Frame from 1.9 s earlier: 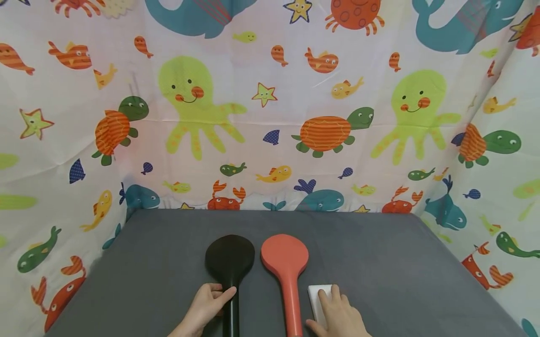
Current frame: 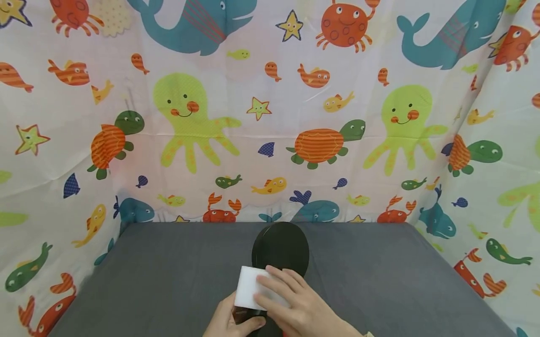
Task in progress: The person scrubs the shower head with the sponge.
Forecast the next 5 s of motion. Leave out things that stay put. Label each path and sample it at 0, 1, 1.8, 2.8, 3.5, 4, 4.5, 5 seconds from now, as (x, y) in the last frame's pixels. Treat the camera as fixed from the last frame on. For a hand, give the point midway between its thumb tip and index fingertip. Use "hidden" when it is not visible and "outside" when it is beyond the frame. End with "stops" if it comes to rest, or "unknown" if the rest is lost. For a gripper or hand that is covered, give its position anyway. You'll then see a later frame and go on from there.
black shower head: (279, 258) (281, 279) (278, 272) (277, 265) (272, 259) (267, 275) (276, 271) (272, 270)
white sponge: (257, 289) (304, 231) (306, 244) (271, 300) (276, 288) (283, 270) (315, 240) (301, 268)
left hand: (265, 297) (270, 308) (267, 303) (264, 301) (267, 297) (268, 302) stops
right hand: (264, 295) (301, 240) (304, 255) (280, 308) (283, 297) (289, 284) (315, 246) (308, 279)

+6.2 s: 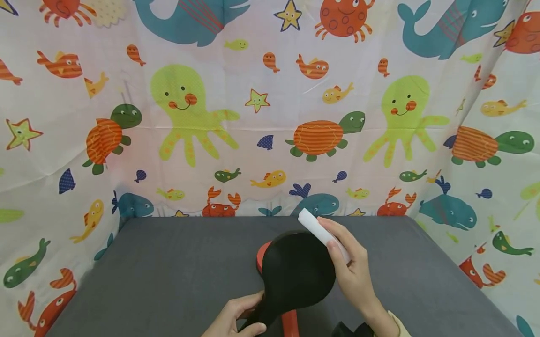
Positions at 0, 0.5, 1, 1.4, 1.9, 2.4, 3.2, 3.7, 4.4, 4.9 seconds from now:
black shower head: (292, 279) (280, 272) (278, 278) (276, 284) (275, 283) (270, 284) (265, 282) (260, 282) (271, 255) (274, 262)
white sponge: (321, 233) (323, 242) (325, 241) (308, 247) (315, 241) (298, 251) (289, 256) (280, 262) (312, 261) (299, 264)
left hand: (270, 298) (263, 293) (263, 294) (262, 296) (261, 296) (259, 296) (254, 293) (252, 291) (258, 281) (268, 296)
right hand: (326, 230) (324, 242) (327, 239) (311, 255) (315, 247) (296, 267) (287, 275) (284, 278) (318, 249) (301, 258)

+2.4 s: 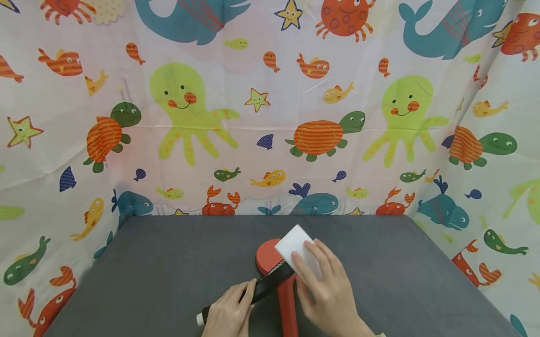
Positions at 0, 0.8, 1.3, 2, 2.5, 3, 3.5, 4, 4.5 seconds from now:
black shower head: (270, 283) (265, 281) (260, 281) (272, 254) (274, 261) (284, 253) (272, 264) (280, 283) (280, 257)
white sponge: (298, 250) (289, 255) (281, 261) (312, 260) (299, 263) (275, 268) (303, 247) (289, 237) (277, 271)
left hand: (259, 294) (254, 291) (252, 289) (258, 280) (268, 295) (275, 301) (271, 294) (277, 305) (272, 300)
right hand: (296, 266) (287, 273) (285, 277) (318, 248) (301, 257) (277, 277) (299, 251) (287, 247) (279, 277)

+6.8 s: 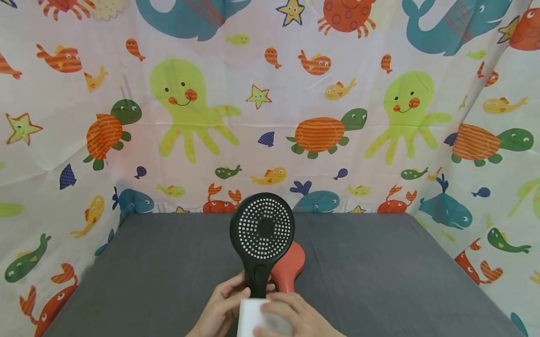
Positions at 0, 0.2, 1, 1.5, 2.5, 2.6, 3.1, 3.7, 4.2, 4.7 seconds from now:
black shower head: (262, 246) (264, 244) (257, 247) (250, 245) (250, 247) (254, 249) (244, 249) (266, 247) (253, 247) (251, 246)
white sponge: (260, 319) (264, 277) (269, 285) (256, 328) (261, 318) (265, 292) (246, 331) (272, 276) (254, 324) (254, 301)
right hand: (264, 327) (267, 294) (269, 302) (267, 333) (267, 328) (269, 308) outside (273, 290) outside (258, 314)

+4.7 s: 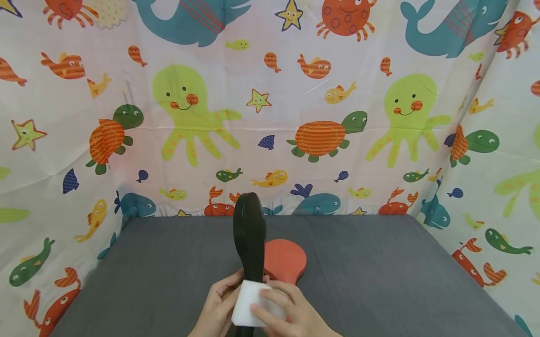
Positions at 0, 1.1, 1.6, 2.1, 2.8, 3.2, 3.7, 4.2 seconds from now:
white sponge: (255, 304) (251, 327) (258, 284) (263, 284) (266, 292) (266, 315) (282, 289) hidden
right hand: (259, 317) outside (260, 298) (267, 298) (269, 306) (275, 320) (281, 280) unknown

